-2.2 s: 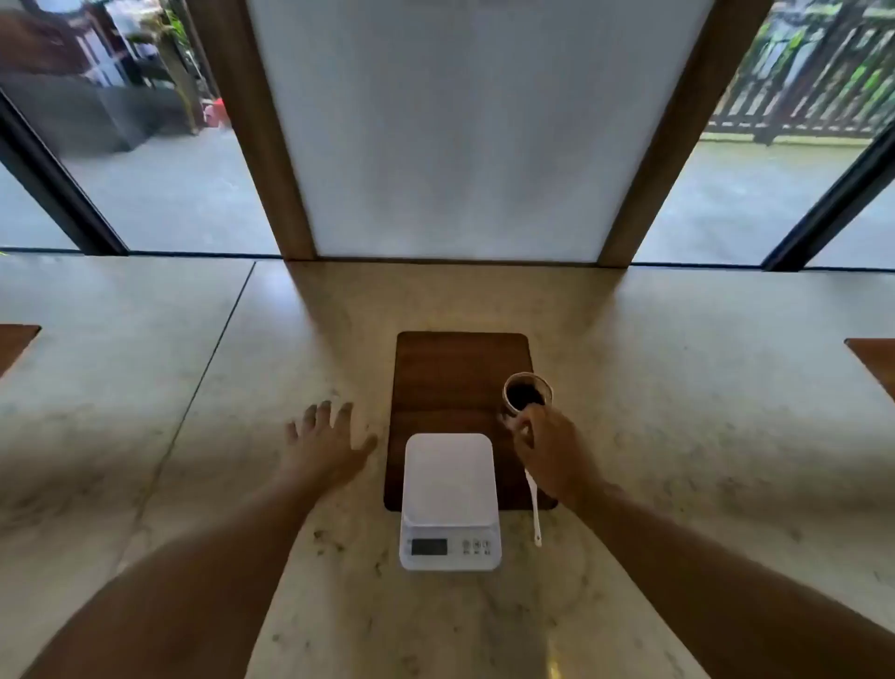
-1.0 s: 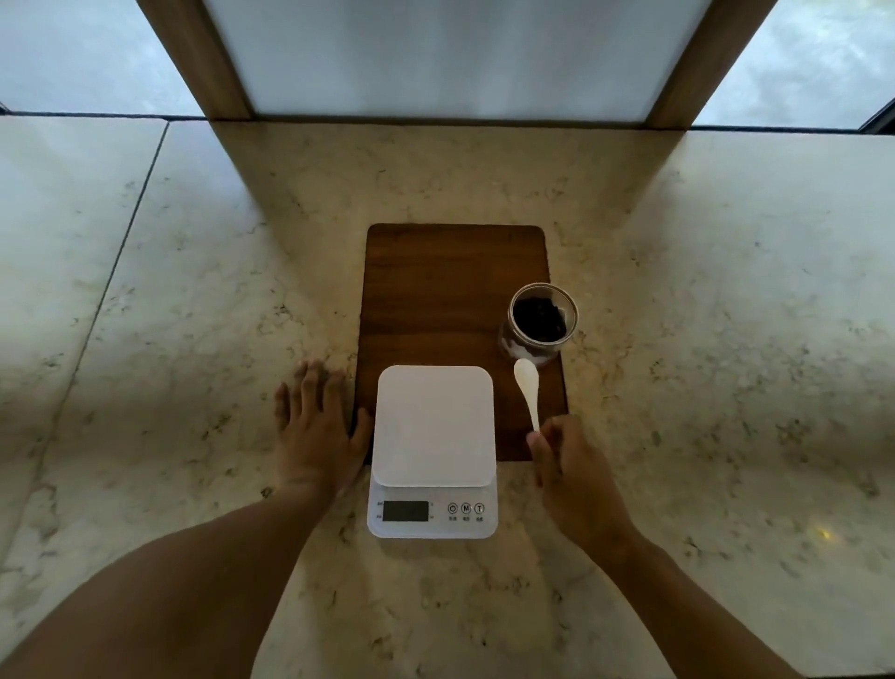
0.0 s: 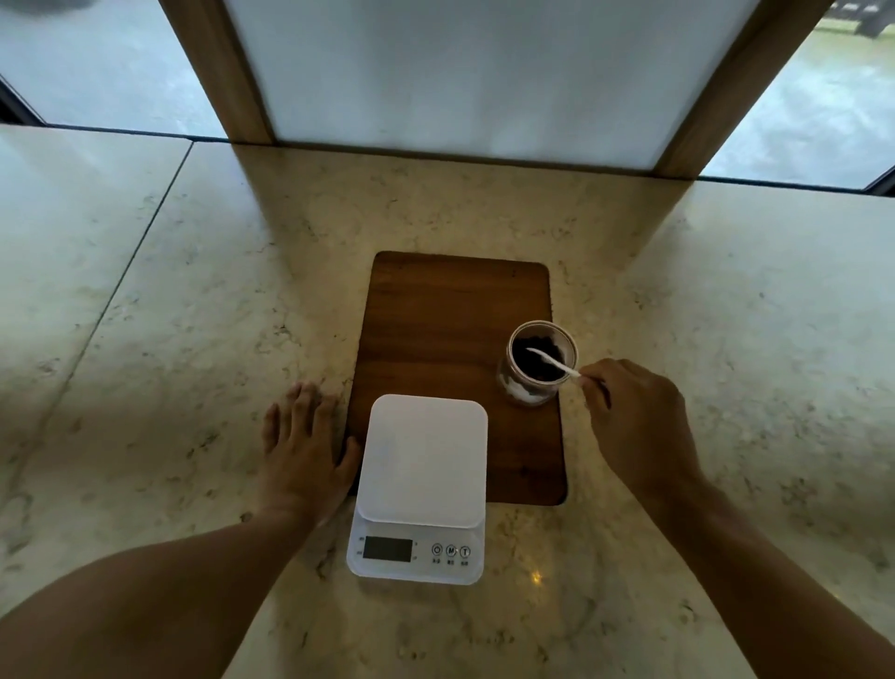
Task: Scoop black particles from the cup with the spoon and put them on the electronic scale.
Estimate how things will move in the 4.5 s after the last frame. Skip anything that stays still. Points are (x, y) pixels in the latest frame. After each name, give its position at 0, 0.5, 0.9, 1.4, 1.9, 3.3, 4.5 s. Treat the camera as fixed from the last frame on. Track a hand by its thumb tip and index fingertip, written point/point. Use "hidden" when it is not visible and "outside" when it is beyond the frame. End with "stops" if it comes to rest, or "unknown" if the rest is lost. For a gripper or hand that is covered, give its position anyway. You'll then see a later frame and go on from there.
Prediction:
white plastic spoon: (558, 364) (560, 360) (568, 349) (559, 370) (561, 368) (570, 368) (459, 479)
spoonful of dark coffee beans: hidden hidden hidden hidden hidden (537, 347) (424, 458)
right hand: (586, 376)/(583, 376) (587, 366)/(590, 375) (592, 355)/(595, 365) (590, 368)/(575, 388) (587, 368)/(579, 387) (604, 379)/(592, 393) (497, 486)/(485, 506)

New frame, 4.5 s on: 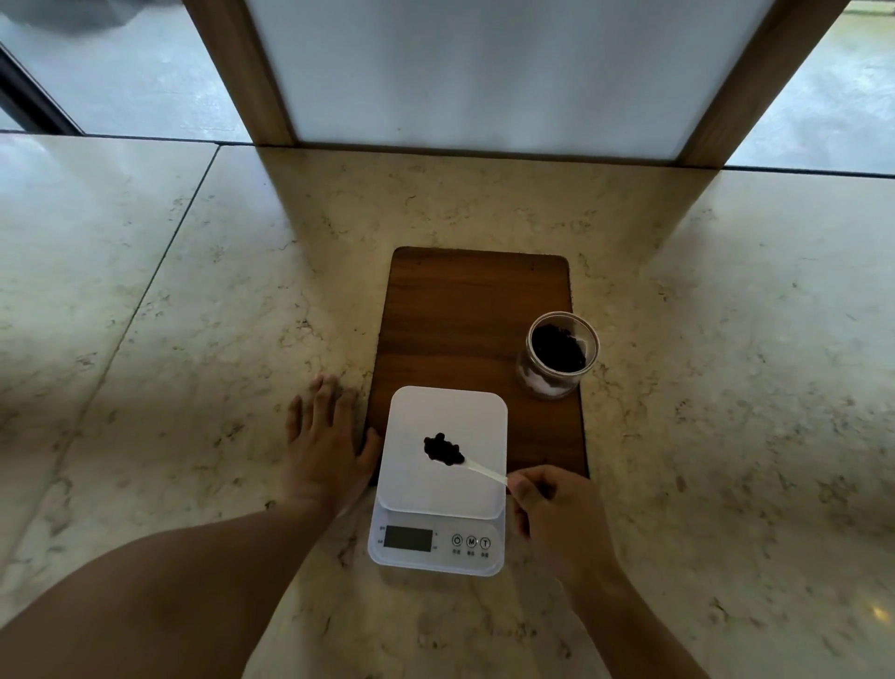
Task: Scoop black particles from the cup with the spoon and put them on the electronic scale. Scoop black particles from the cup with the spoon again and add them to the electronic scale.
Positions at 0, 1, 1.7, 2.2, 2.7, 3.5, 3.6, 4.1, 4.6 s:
white plastic spoon: (478, 469) (500, 425) (578, 336) (583, 333) (592, 340) (579, 356) stops
right hand: (517, 477)/(505, 497) (545, 444)/(535, 449) (607, 350)/(612, 355) (619, 347)/(617, 345) (623, 326)/(626, 334) (615, 352)/(609, 371) stops

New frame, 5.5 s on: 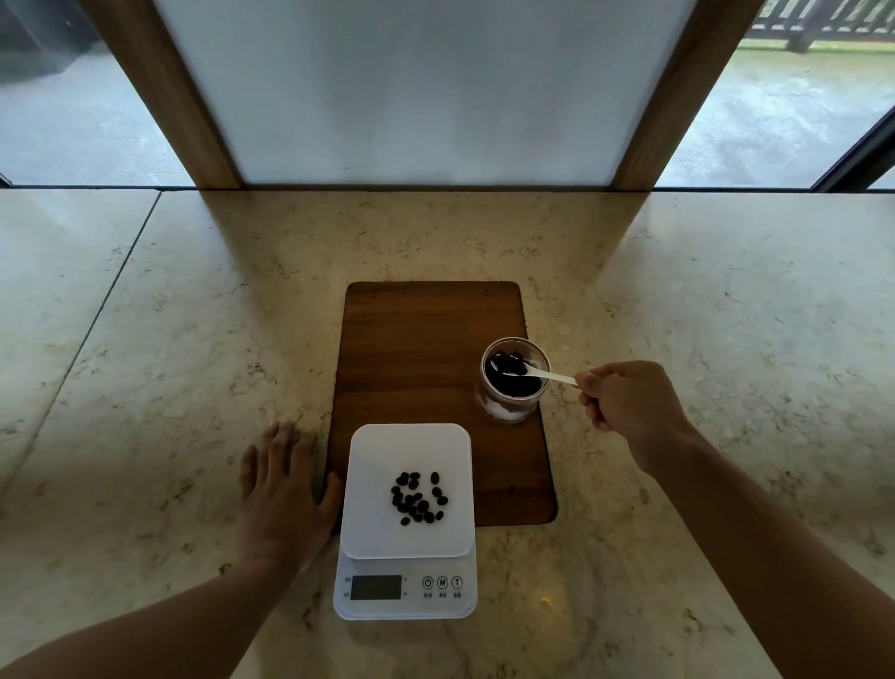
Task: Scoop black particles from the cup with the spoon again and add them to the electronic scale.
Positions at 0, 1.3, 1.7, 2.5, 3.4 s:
white plastic spoon: (545, 374) (446, 469) (442, 462) (517, 482) (514, 514)
spoonful of dark coffee beans: (509, 364) (409, 472) (409, 486) stops
right hand: (583, 377)/(573, 387) (488, 461)/(479, 472) (492, 462)/(481, 465) (545, 520)/(537, 515) (527, 522)/(530, 540)

